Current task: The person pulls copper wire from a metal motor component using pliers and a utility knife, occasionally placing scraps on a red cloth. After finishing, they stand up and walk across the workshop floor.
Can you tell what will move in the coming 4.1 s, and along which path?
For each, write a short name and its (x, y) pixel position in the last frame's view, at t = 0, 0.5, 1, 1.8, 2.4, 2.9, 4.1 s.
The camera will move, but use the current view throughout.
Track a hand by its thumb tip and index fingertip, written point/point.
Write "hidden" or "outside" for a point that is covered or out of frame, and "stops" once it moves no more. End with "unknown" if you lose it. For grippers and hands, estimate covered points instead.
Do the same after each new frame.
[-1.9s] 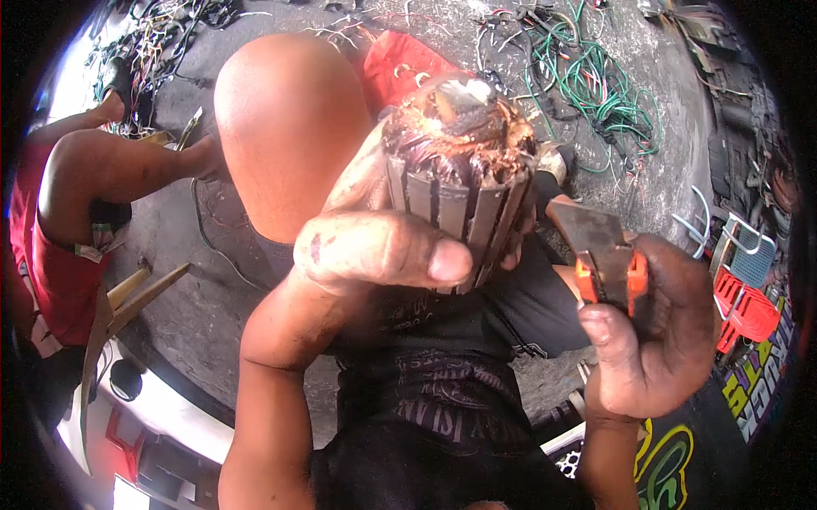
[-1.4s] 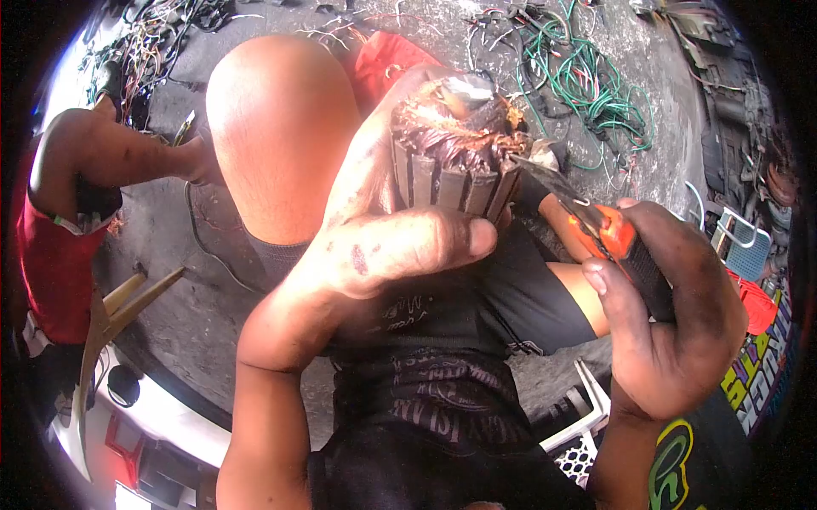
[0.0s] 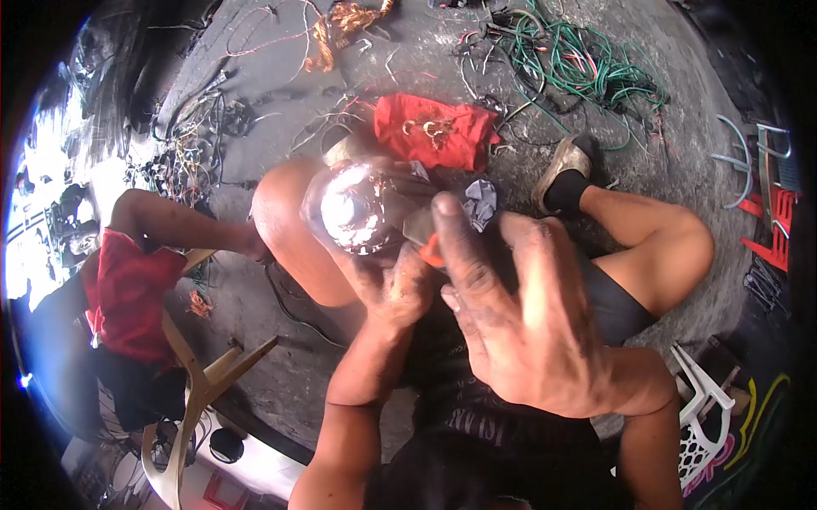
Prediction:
metal motor armature with copper windings: (364, 210) (374, 229) (382, 255) (388, 255) (380, 256) (382, 259) (380, 224)
orange and black utility knife: (437, 249) (468, 288) (495, 295) (457, 279) (480, 327) (483, 308) (461, 276)
left hand: (424, 238)/(332, 181) (429, 278)/(388, 184) (443, 334)/(349, 194) (467, 263)/(354, 201) (438, 289)/(327, 226) (448, 308)/(348, 232) (442, 259)/(343, 158)
right hand: (474, 289)/(451, 204) (509, 324)/(466, 255) (537, 334)/(495, 257) (467, 310)/(452, 239) (504, 361)/(477, 286) (512, 345)/(477, 271) (484, 310)/(465, 237)

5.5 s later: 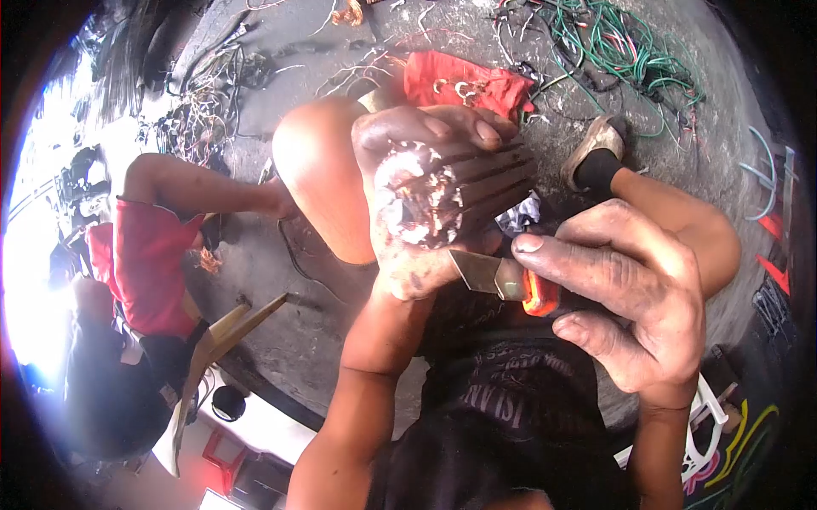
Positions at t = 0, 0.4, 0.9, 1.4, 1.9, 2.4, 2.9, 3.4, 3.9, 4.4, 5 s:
metal motor armature with copper windings: (444, 189) (428, 178) (440, 134) (449, 26) (449, 67) (452, 97) (455, 88) (444, 118) (483, 139) outside (375, 11)
orange and black utility knife: (539, 289) (607, 248) (596, 39) (603, 0) (603, 19) (602, 46) (599, 58) (617, 89) (597, 167) (663, 72) (621, 67)
left hand: (518, 264)/(438, 127) (474, 251)/(436, 113) (495, 170)/(460, 97) (499, 41)/(459, 10) (493, 97)/(449, 43) (487, 137)/(449, 69) (497, 130)/(455, 58) (488, 155)/(441, 76) (533, 184)/(498, 98) outside outside
right hand: (554, 345)/(536, 250) (616, 278)/(600, 184) (612, 60)/(592, 35) (615, 19)/(602, 5) (618, 40)/(601, 18) (618, 72)/(596, 39) (621, 86)/(596, 45) (632, 121)/(611, 75) (618, 196)/(603, 138) (646, 90)/(627, 60) (609, 84)/(594, 57)

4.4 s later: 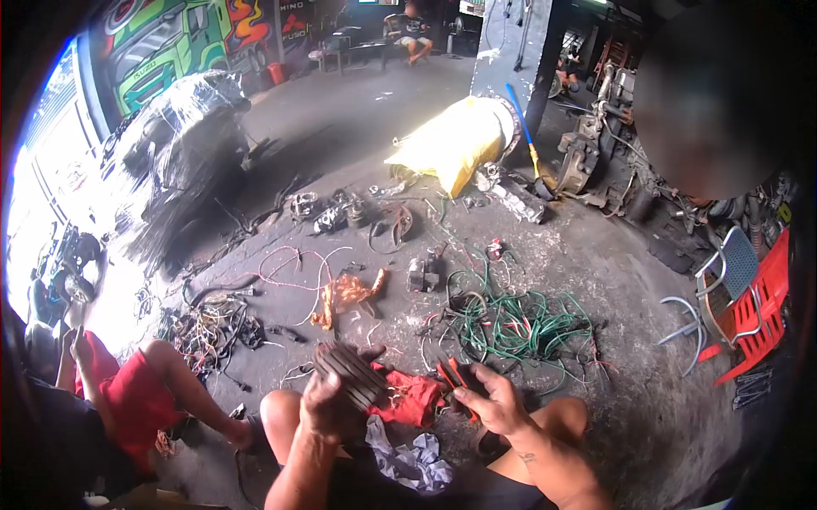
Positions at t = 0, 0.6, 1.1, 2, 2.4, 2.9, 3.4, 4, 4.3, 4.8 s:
metal motor armature with copper windings: (350, 374) (326, 359) (332, 357) (340, 356) (336, 361) (334, 362) (301, 372) (374, 424) (407, 453) (412, 418)
orange and black utility knife: (456, 379) (441, 383) (435, 381) (433, 384) (438, 379) (432, 366) (437, 417) (452, 438) (460, 449) (460, 449)
left hand: (332, 377)/(355, 346) (304, 330)/(316, 332) (310, 330)/(319, 332) (319, 329)/(329, 333) (314, 332)/(322, 334) (310, 329)/(322, 330) (279, 342)/(293, 342) (371, 399)/(371, 401) (403, 433)/(399, 433) (411, 403)/(406, 410)
right hand: (456, 389)/(449, 375) (440, 391)/(435, 376) (432, 392)/(431, 382) (433, 398)/(432, 390) (431, 390)/(431, 369) (435, 383)/(437, 377) (435, 429)/(442, 424) (440, 443)/(452, 433) (504, 417)/(500, 389) (509, 437)/(502, 418)

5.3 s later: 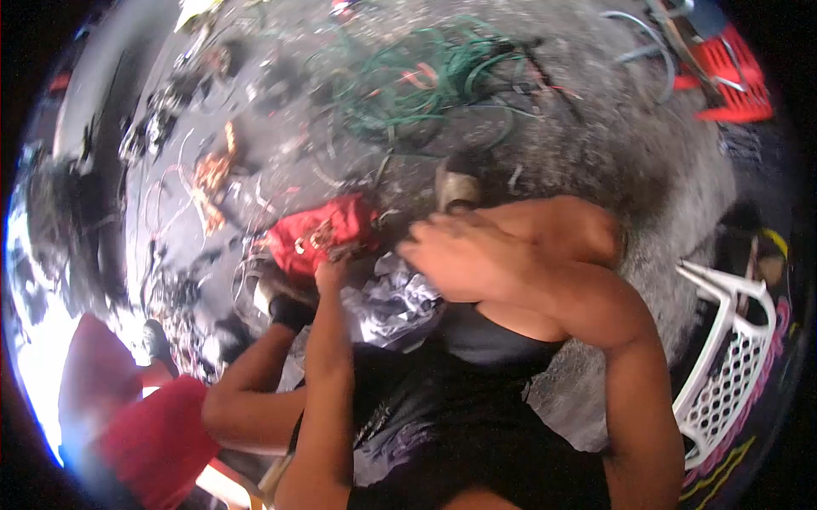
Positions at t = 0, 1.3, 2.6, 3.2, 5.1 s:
left hand: (349, 250)/(334, 260) (235, 284)/(213, 263) (214, 472)/(229, 473) unknown
right hand: (435, 262)/(421, 250) (340, 298)/(324, 267) (42, 157)/(54, 147) (149, 13)/(169, 7) unknown

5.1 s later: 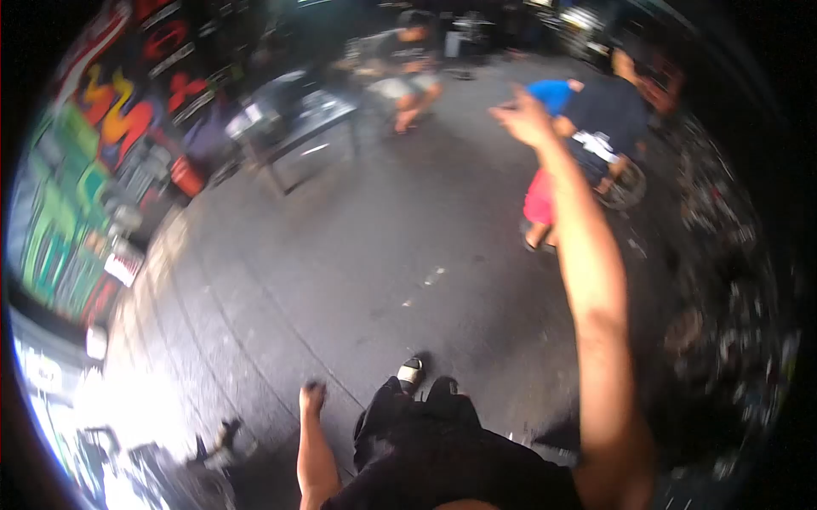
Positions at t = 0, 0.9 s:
left hand: (323, 380)/(325, 385) (425, 424)/(431, 426)
right hand: (490, 109)/(500, 87) (431, 249)/(429, 250)

